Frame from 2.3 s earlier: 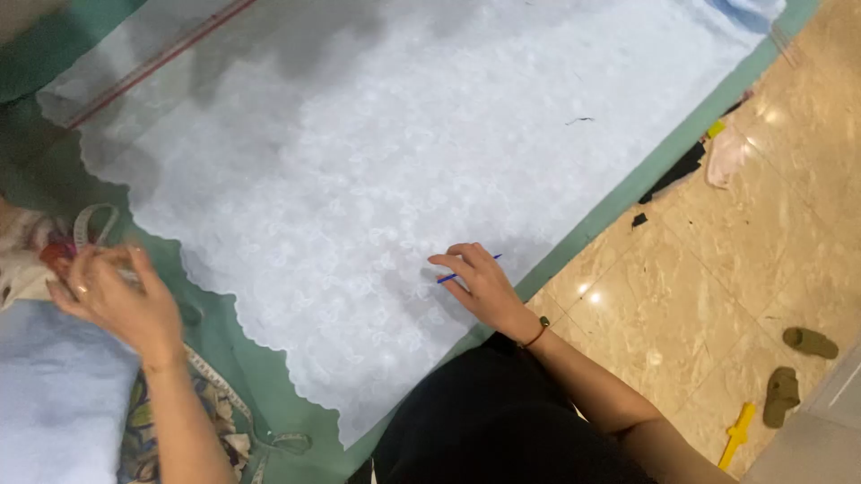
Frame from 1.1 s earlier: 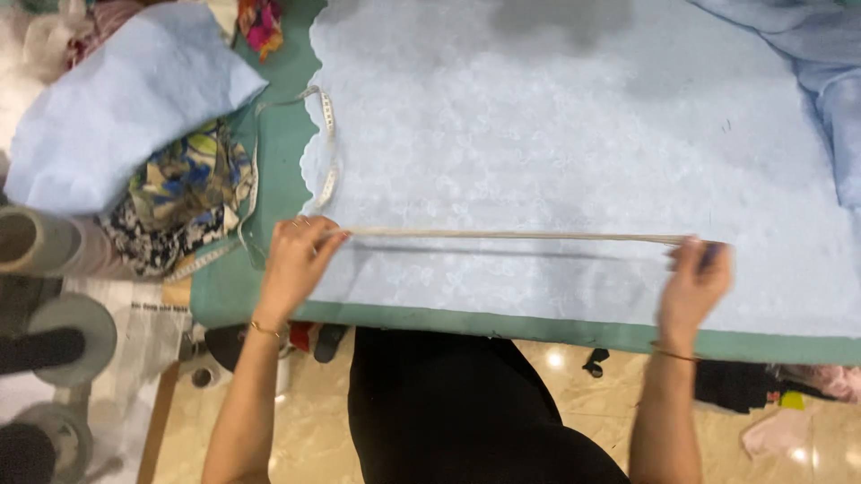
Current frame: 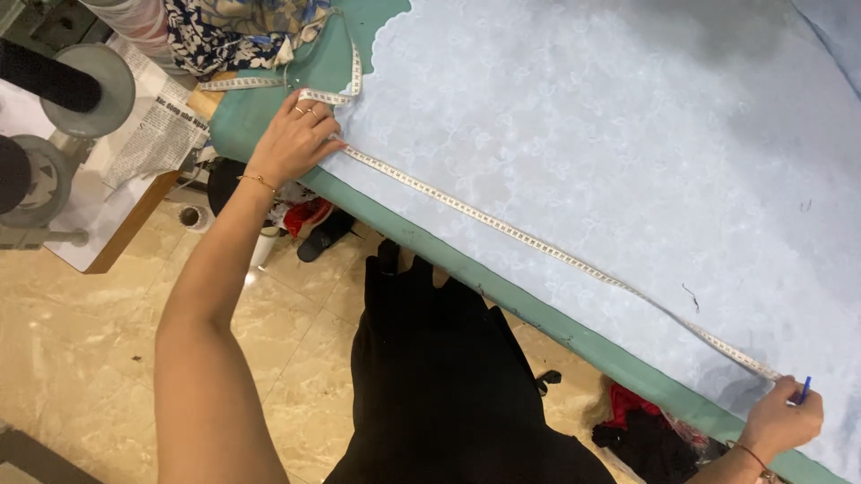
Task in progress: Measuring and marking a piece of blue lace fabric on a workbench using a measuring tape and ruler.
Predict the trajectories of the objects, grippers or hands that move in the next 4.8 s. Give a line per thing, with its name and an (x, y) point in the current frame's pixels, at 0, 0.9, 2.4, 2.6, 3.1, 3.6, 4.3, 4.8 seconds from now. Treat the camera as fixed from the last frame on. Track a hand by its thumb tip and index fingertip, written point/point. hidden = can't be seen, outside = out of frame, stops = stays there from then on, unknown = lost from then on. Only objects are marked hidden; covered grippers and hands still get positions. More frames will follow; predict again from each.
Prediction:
white measuring tape: (457, 204) (450, 210) (440, 225) (443, 215) (457, 218) (463, 219) (468, 206) (465, 207)
blue pen: (802, 395) (804, 398) (792, 421) (790, 419) (791, 406) (778, 402) (771, 392) (768, 396)
left hand: (344, 145)/(332, 133) (277, 127)/(296, 105) (283, 139)/(246, 123) (285, 125)/(247, 109) (305, 156)/(292, 137) (322, 171)/(307, 141) (365, 191)/(336, 156) (361, 192)/(332, 157)
right hand: (788, 393)/(785, 395) (786, 392)/(789, 400) (773, 415)/(776, 424) (772, 411)/(776, 417) (775, 399)/(776, 406) (760, 395)/(765, 401) (753, 389)/(761, 391) (748, 392)/(756, 393)

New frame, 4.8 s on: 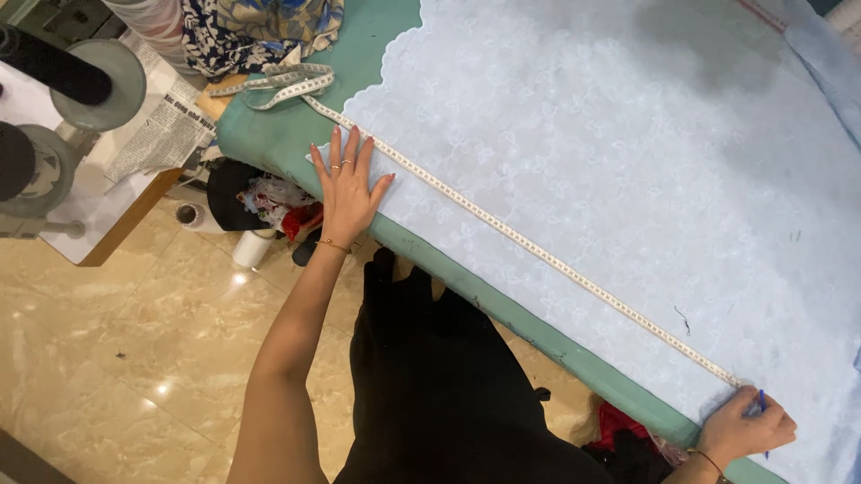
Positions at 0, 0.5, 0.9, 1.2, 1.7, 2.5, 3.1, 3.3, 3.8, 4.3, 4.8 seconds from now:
white measuring tape: (476, 211) (477, 211) (474, 212) (467, 219) (452, 210) (460, 215) (472, 235) (478, 231) (519, 247) (534, 252) (536, 254)
blue pen: (763, 409) (760, 408) (757, 409) (757, 418) (763, 428) (731, 443) (727, 447) (726, 444) (741, 443) (743, 436) (744, 436)
left hand: (392, 176)/(368, 140) (387, 175)/(365, 142) (385, 175)/(362, 142) (386, 183)/(364, 149) (389, 184)/(371, 151) (377, 178)/(364, 148) (501, 206)/(501, 182) (620, 351)/(650, 340) (672, 403)/(706, 390) (682, 413)/(713, 390) (679, 411)/(713, 392)
right hand: (743, 404)/(751, 406) (742, 405)/(747, 409) (738, 404)/(744, 406) (741, 414)/(748, 415) (746, 404)/(759, 413) (718, 411)/(739, 403) (710, 422)/(725, 409) (708, 420)/(727, 404) (749, 427)/(755, 415) (748, 419)/(731, 421) (750, 419)/(734, 421)

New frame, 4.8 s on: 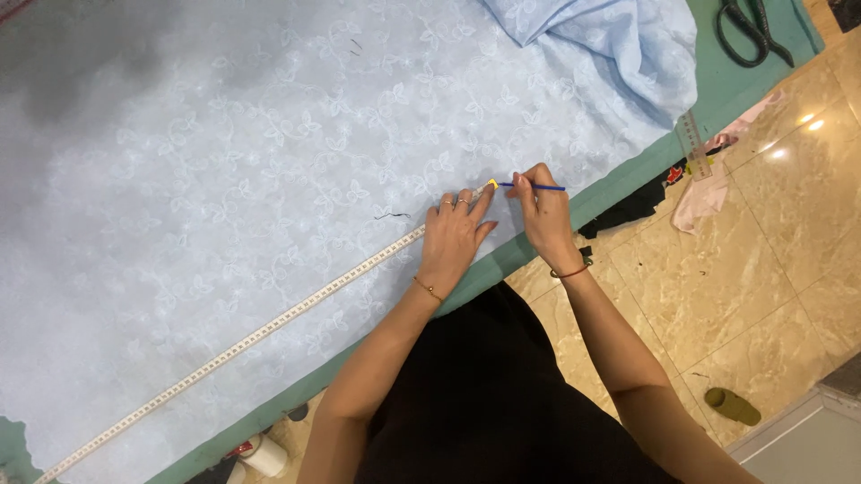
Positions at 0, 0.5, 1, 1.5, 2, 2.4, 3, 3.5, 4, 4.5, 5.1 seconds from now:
white measuring tape: (256, 335) (224, 352) (205, 349) (214, 335) (199, 348) (18, 219) outside outside outside (10, 158) (29, 188)
blue pen: (533, 187) (514, 183) (491, 153) (527, 128) (515, 96) outside outside outside outside outside (350, 8)
left hand: (495, 225)/(488, 185) (489, 223)/(477, 178) (274, 303)/(251, 284) (55, 475)/(21, 479) (42, 469)/(17, 480) outside outside outside outside outside outside
right hand: (517, 174)/(519, 184) (511, 182)/(504, 176) (475, 170)/(492, 155) (506, 149)/(530, 139) (494, 115)/(504, 117) outside outside outside outside outside outside

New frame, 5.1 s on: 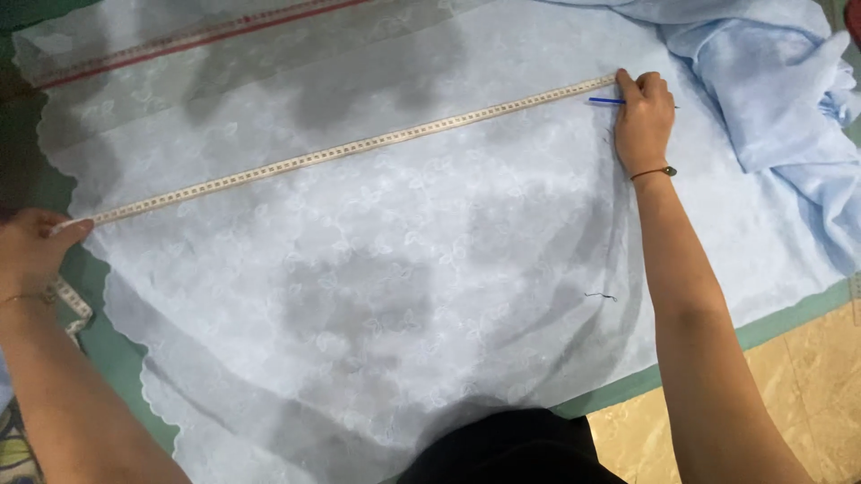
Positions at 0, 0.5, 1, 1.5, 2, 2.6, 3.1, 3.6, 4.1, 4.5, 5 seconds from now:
white measuring tape: (269, 169) (232, 155) (227, 128) (199, 141) (239, 127) (254, 123) (256, 131) (251, 130) (324, 110) (284, 131) (250, 155)
blue pen: (622, 102) (606, 82) (611, 70) (592, 66) (603, 70) (628, 64) (651, 51) (659, 53) outside (839, 280) outside
clear ruler with red markings: hidden hidden hidden hidden (843, 124) (843, 124) (843, 124) (843, 124) (843, 124) (836, 147) outside
left hand: (88, 232)/(62, 229) (42, 218)/(9, 210) (24, 186)/outside (271, 139)/(265, 112) (581, 92)/(586, 54) (577, 88)/(591, 53) (574, 96)/(596, 54) (571, 95)/(595, 55) (575, 93)/(602, 56) (538, 94)/(534, 80) (372, 232)/(364, 228)
right hand: (630, 96)/(619, 76) (618, 92)/(598, 65) (624, 79)/(604, 59) (600, 60)/(582, 50) (607, 69)/(592, 47) (632, 58)/(622, 38) (652, 32)/(624, 53) (657, 36)/(634, 59) outside (819, 283)/(828, 292) (859, 327)/(843, 329)

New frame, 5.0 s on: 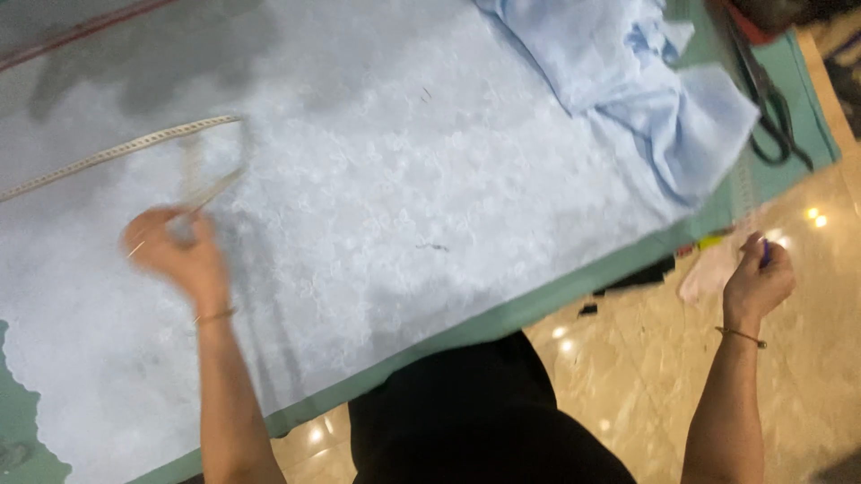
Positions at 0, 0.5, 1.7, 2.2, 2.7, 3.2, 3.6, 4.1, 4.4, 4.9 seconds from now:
white measuring tape: (74, 168) (110, 167) stops
blue pen: (766, 253) hidden (561, 322) (567, 312) (565, 308) (565, 307) (569, 305) (605, 270) (559, 145) (435, 31)
clear ruler with red markings: (744, 168) (519, 169) (477, 169) (486, 176) (477, 166) (478, 165) (485, 168) (478, 166) (473, 164) (465, 168)
left hand: (200, 222)/(185, 218) (343, 223)/(319, 193) (473, 163)/(451, 116) (472, 162)/(452, 113) (468, 162)/(447, 110) (468, 161)/(449, 109) (472, 160)/(451, 108) (470, 159)/(449, 107) (464, 151)/(445, 108) (452, 139)/(422, 72)
right hand: (758, 243)/(746, 249) (581, 319)/(572, 327) (552, 308)/(550, 320) (557, 299)/(558, 315) (552, 296)/(555, 316) (552, 296)/(557, 317) (555, 295)/(557, 315) (599, 268)/(595, 270) (556, 134)/(540, 139) (432, 21)/(422, 22)

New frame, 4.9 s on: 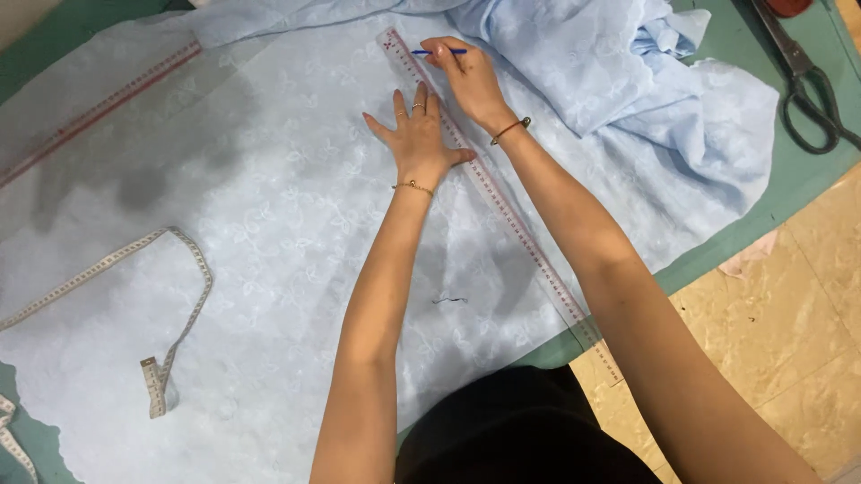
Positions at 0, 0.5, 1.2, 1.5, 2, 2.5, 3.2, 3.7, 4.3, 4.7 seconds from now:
white measuring tape: (108, 261) (108, 261) (108, 261) (108, 261) (108, 261) (108, 261) (108, 261) (108, 261) (117, 270) (154, 229)
blue pen: (439, 52) (568, 218) (551, 205) (571, 241) (646, 348) (662, 334) (580, 366) (573, 357) (650, 360) (662, 324)
clear ruler with red markings: (490, 191) (494, 192) (499, 201) (509, 214) (515, 222) (567, 190) (392, 242) (401, 222) (535, 193) (544, 187)
left hand: (472, 162)/(430, 96) (477, 160)/(429, 87) (540, 267)/(495, 205) (546, 271)/(495, 206) (548, 268)/(498, 205) (543, 385)/(525, 332) (297, 374)/(243, 370) (223, 420)/(194, 413) (224, 406)/(193, 401) (225, 395)/(196, 390)
right hand: (435, 44)/(423, 44) (551, 217)/(541, 220) (560, 196)/(538, 195) (577, 234)/(558, 236) (650, 350)/(643, 338) (646, 321)/(654, 319) (556, 352)/(562, 346) (551, 342)/(562, 337) (625, 348)/(647, 346) (625, 316)/(649, 308)

